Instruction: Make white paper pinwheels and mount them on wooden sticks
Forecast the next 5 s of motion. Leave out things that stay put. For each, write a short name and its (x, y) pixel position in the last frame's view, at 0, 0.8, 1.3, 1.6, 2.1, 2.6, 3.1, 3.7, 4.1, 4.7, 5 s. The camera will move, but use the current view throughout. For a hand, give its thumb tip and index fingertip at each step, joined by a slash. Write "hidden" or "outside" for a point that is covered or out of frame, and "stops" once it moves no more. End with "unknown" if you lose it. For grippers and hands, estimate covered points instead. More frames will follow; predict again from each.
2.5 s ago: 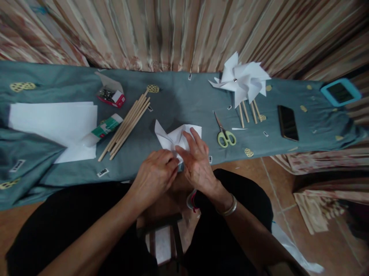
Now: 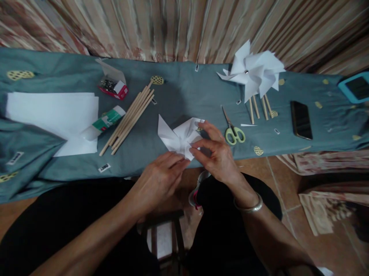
white paper pinwheel: (182, 143) (182, 143) (182, 141) (182, 141) (182, 141) (180, 142) (177, 141) (178, 138) (184, 135) (179, 130) (168, 133)
left hand: (182, 170)/(191, 163) (181, 167)/(189, 163) (180, 165)/(189, 160) (180, 165)/(190, 161) (180, 164)/(189, 160) (174, 163)/(184, 161) (167, 201)/(174, 199) (175, 175)/(176, 167) (161, 136)/(181, 142) (183, 130)/(185, 130) (179, 138)/(171, 131)
right hand: (192, 149)/(190, 151) (198, 152)/(185, 148) (195, 151)/(182, 146) (194, 151)/(184, 146) (190, 150)/(183, 146) (187, 153)/(178, 147) (187, 157)/(179, 149) (186, 154)/(181, 152) (190, 150)/(183, 149) (186, 155)/(180, 133) (181, 158)/(170, 135)

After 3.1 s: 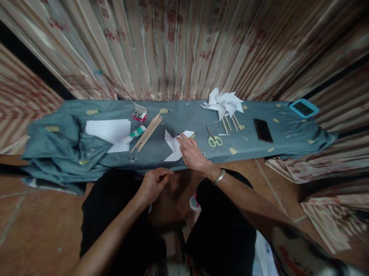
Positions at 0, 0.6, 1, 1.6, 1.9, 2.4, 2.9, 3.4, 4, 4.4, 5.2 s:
white paper pinwheel: (178, 144) (178, 142) (182, 140) (178, 134) (172, 136) (171, 139) (157, 130) (83, 115) (89, 116) (94, 116) (98, 115)
left hand: (172, 175)/(177, 176) (176, 160)/(177, 156) (168, 139)/(179, 143) (180, 133)/(181, 134) (178, 136)/(173, 136) (175, 139)/(171, 140) (158, 130)/(154, 129) (87, 116)/(82, 115) (94, 117)/(87, 115) (98, 117)/(92, 115) (102, 117)/(94, 113)
right hand: (184, 154)/(179, 150) (184, 152)/(180, 152) (186, 149)/(181, 149) (183, 150)/(179, 136) (180, 152)/(173, 137) (180, 149)/(170, 141) (190, 133)/(187, 127) (141, 114)/(139, 116) (139, 115)/(139, 116) (139, 116)/(139, 118) (136, 114)/(138, 117)

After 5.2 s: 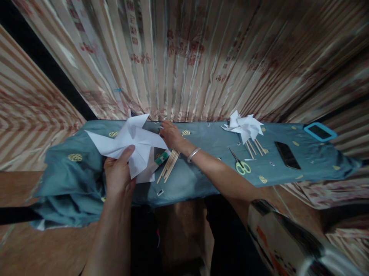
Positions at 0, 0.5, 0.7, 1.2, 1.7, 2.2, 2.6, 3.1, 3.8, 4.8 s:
white paper pinwheel: (133, 143) (135, 144) (135, 143) (160, 147) (194, 149) (199, 149) (200, 150) (203, 153) (212, 156) (213, 159)
small metal thumbtack: hidden hidden hidden (192, 149) (216, 159) (217, 160) (216, 163) (229, 162) (217, 160) (216, 161)
left hand: (137, 146)/(129, 141) (139, 146)/(131, 142) (140, 146)/(132, 142) (163, 148)/(156, 147) (198, 151)/(192, 149) (202, 150)/(196, 149) (205, 152)/(197, 150) (206, 154)/(200, 151) (215, 159)/(211, 157) (217, 161)/(213, 160)
right hand: (161, 135)/(161, 138) (163, 134)/(163, 136) (163, 135)/(162, 137) (196, 146)/(196, 147) (219, 163)/(214, 163) (220, 162)/(216, 161) (217, 166)/(215, 168) (227, 164)/(227, 164) (219, 161)/(218, 162) (217, 163)/(216, 162)

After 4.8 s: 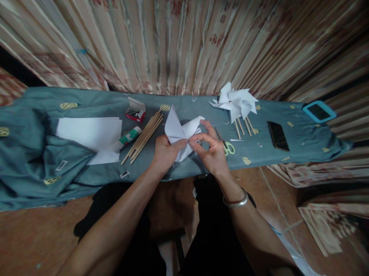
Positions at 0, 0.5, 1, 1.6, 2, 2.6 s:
right hand: (190, 142)/(190, 142) (190, 143)/(190, 143) (190, 143)/(193, 139) (190, 143)/(203, 122) (189, 143)/(203, 122) (186, 142)/(199, 122)

